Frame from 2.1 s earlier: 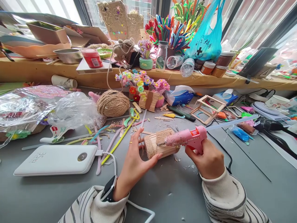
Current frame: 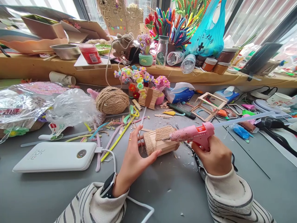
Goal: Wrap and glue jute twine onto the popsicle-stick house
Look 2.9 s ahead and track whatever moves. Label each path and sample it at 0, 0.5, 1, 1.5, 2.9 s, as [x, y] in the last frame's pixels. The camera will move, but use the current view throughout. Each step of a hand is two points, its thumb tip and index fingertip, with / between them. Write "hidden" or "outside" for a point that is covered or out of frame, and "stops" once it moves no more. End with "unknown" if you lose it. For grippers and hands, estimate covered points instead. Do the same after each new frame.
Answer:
pink hot glue gun: [196, 134] [198, 133] [200, 134] [203, 134] [207, 134]
right hand: [199, 138]/[198, 134] [199, 137]/[199, 135] [201, 137]/[202, 134] [204, 138]/[204, 136] [208, 139]/[209, 136]

